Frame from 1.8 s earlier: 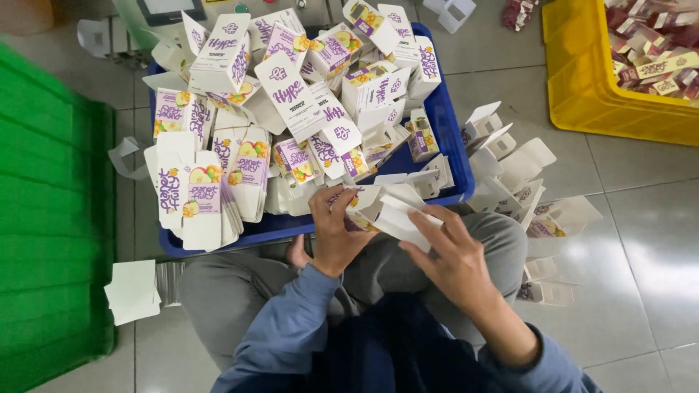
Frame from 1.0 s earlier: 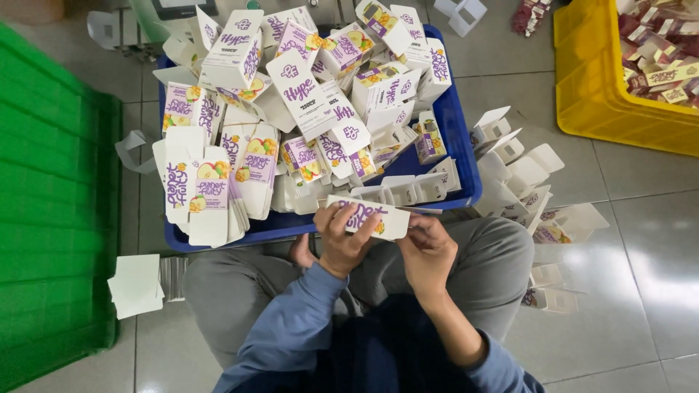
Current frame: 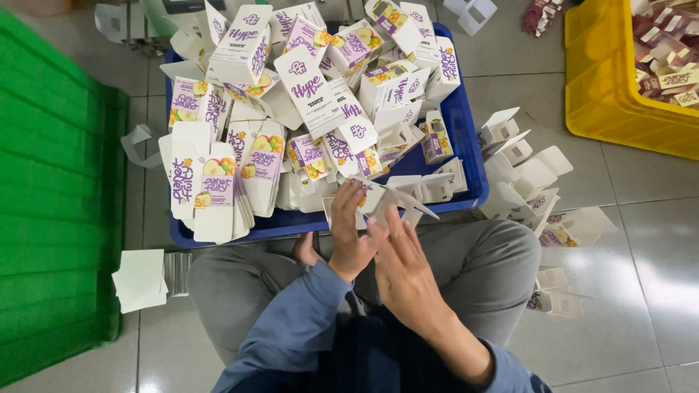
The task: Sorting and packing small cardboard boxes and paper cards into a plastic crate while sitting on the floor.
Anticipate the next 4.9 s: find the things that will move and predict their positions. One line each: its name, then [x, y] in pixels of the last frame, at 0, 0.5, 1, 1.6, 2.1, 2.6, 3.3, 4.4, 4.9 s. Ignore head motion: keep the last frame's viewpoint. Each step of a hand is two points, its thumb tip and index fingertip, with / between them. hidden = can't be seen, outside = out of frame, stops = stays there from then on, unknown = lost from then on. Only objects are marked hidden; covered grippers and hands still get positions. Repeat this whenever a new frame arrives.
white and purple fruit-print box: [382, 202] [328, 187] [350, 192] [376, 173] [329, 160] [295, 158] [296, 158] [288, 156] [294, 155]
white and purple fruit-print box: [436, 138] [433, 139] [436, 130] [395, 236] [444, 167] [441, 134] [428, 153] stops
white and purple fruit-print box: [498, 128] [498, 128] [498, 128] [498, 128] [498, 128] [498, 128] [493, 126] [438, 139] [449, 138]
left hand: [378, 218]/[363, 191] [350, 204]/[300, 175] [370, 220]/[337, 171] [383, 274]/[381, 209] [387, 231]/[363, 182] [329, 195]/[277, 174] [330, 194]/[263, 182] [325, 189]/[263, 176] [327, 191]/[269, 175]
right hand: [379, 260]/[371, 223] [431, 145]/[447, 140] [434, 137]/[448, 133] [391, 219]/[386, 181] [455, 172]/[471, 187] [454, 135]/[459, 131] [510, 127]/[509, 115] [442, 147]/[433, 133] [520, 139]/[506, 127]

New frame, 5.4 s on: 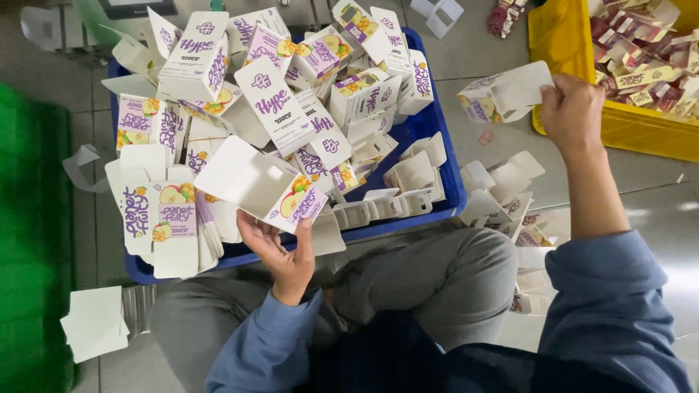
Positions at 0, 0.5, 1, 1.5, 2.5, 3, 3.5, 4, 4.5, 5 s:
white and purple fruit-print box: [264, 186] [258, 188] [261, 187] [266, 184] [265, 185] [263, 186] [265, 189] [266, 190] [319, 202] [332, 235]
white and purple fruit-print box: [503, 95] [417, 122] [413, 129] [418, 125] [418, 125] [418, 125] hidden hidden hidden hidden
pair of open fruit-print boxes: [513, 177] [513, 177] [513, 177] [513, 177] [504, 168] [511, 155] [444, 109] [438, 102] [442, 142] [419, 150]
left hand: [304, 223]/[243, 209] [303, 217]/[233, 213] [305, 217]/[236, 211] [307, 221]/[246, 205] [310, 219]/[238, 213] [303, 224]/[241, 213] [310, 223]/[239, 218] [308, 224]/[238, 219] [330, 226]/[287, 206] [335, 246]/[308, 237]
right hand: [551, 92]/[550, 88] [451, 123]/[453, 129] [442, 124]/[441, 130] [513, 149]/[525, 135] [503, 177]/[516, 149] [533, 148]/[542, 137] [479, 103]/[486, 98] [474, 100]/[480, 96] [470, 131]/[482, 119] [452, 148]/[480, 131]

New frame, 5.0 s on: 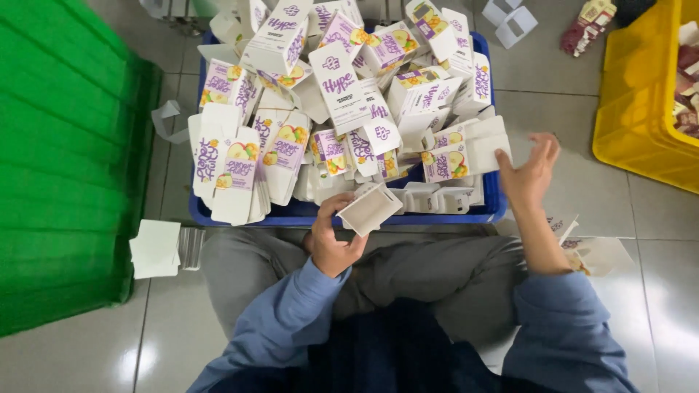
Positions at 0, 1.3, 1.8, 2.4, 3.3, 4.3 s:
white and purple fruit-print box: [369, 209] [372, 221] [313, 172] [310, 180] stops
pair of open fruit-print boxes: [464, 151] [436, 149] stops
small stack of white cards: [155, 249] [155, 249] [155, 249] [159, 234] [155, 247] [400, 279]
left hand: [370, 219]/[347, 204] [304, 278]/[274, 236] [176, 279]/[132, 269] [190, 246]/[117, 238] [178, 263]/[125, 259] [394, 256]/[399, 255]
right hand: [498, 152]/[531, 139] [387, 245]/[393, 205] [320, 184]/[334, 135] [336, 210]/[355, 152] [374, 256]/[383, 211] [429, 274]/[431, 248]

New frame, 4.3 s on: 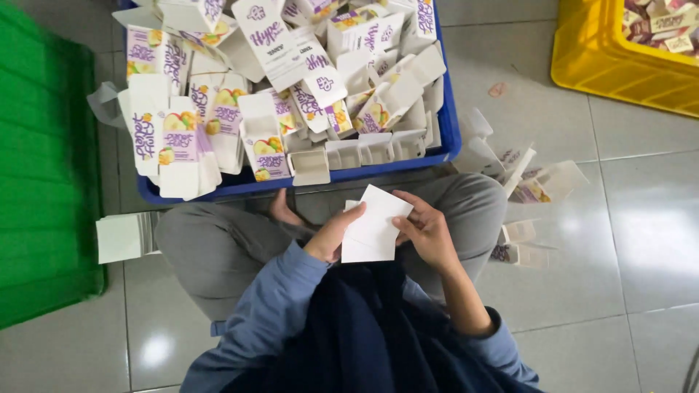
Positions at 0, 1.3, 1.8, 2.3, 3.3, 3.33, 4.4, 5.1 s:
small stack of white cards: [371, 224] [467, 214] [401, 236] [446, 239] [392, 243] [392, 243] [409, 239] [468, 226]
small stack of white cards: [369, 229] [366, 218] [360, 219] [365, 223] [380, 239] [381, 239] [383, 231] [357, 230]
left hand: [359, 206]/[368, 206] [352, 209]/[351, 207] [368, 221]/[370, 212] [344, 193]/[381, 200] [374, 220]/[410, 230] [374, 222]/[412, 230] [372, 212]/[395, 221] [341, 209]/[374, 211]
right hand: [394, 220]/[395, 194] [479, 226]/[479, 214] [405, 230]/[407, 197] [462, 239]/[468, 223] [385, 275]/[393, 207] [385, 276]/[394, 209] [394, 270]/[418, 207] [441, 264]/[478, 189]

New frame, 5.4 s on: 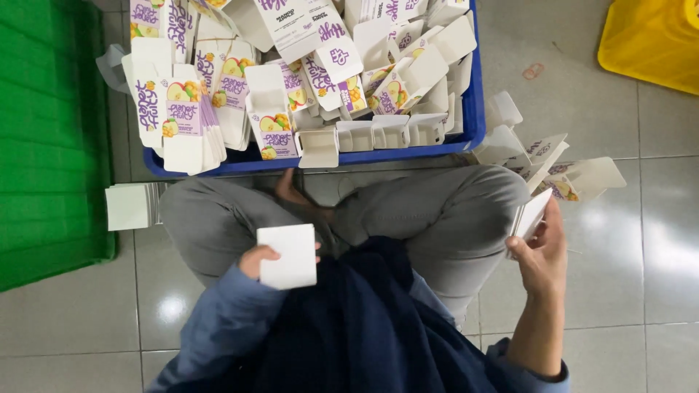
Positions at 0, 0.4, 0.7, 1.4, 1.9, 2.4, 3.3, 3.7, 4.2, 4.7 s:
small stack of white cards: [531, 219] [524, 211] [481, 208] [421, 232] [464, 233] [491, 201] [521, 192] [500, 206] [492, 211] [473, 207]
small stack of white cards: [287, 257] [165, 271] [193, 276] stops
left hand: [283, 257]/[313, 240] [172, 291]/[168, 278] [154, 277]/[111, 307] [418, 239]/[430, 230] [472, 249]/[478, 238] [481, 181]/[493, 173] [497, 188]/[490, 188] [494, 183]/[505, 180] [462, 197]/[485, 196] [301, 216]/[296, 196]
right hand: [505, 242]/[541, 187] [539, 219]/[549, 185] [509, 212]/[504, 182] [401, 280]/[428, 194] [493, 225]/[487, 210] [509, 194]/[506, 181] [511, 211]/[515, 205] [519, 201]/[513, 183] [511, 223]/[496, 200] [487, 213]/[491, 206]

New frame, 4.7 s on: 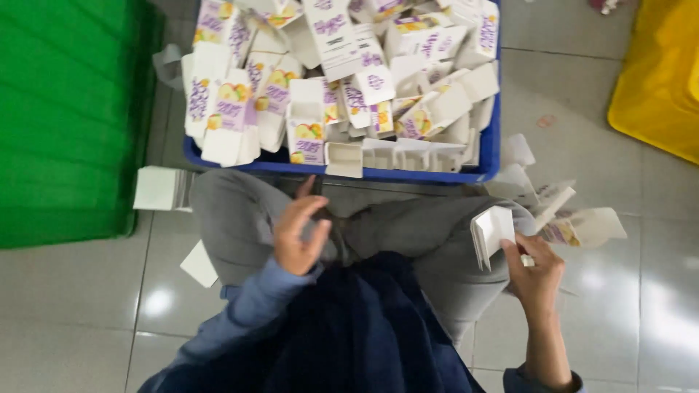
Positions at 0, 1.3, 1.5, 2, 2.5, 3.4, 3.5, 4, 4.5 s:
small stack of white cards: [493, 234] [342, 185] stops
small stack of white cards: [200, 264] [196, 250] [167, 237] [335, 211] [374, 229] [397, 236] [402, 243] [508, 237] [504, 233]
left hand: [328, 218]/[326, 198] [220, 249]/[185, 259] [181, 232]/[143, 246] [355, 234]/[348, 202] [352, 209]/[387, 218] [377, 211]/[419, 224] [398, 226]/[422, 237] [519, 222]/[532, 197] [505, 206]/[515, 205]
right hand: [505, 242]/[510, 235] [353, 185]/[359, 174] [358, 204]/[366, 186] [337, 234]/[329, 173] [360, 263]/[377, 193] [379, 277]/[405, 204] [382, 277]/[409, 207] [522, 234]/[522, 210] [521, 222]/[527, 215]

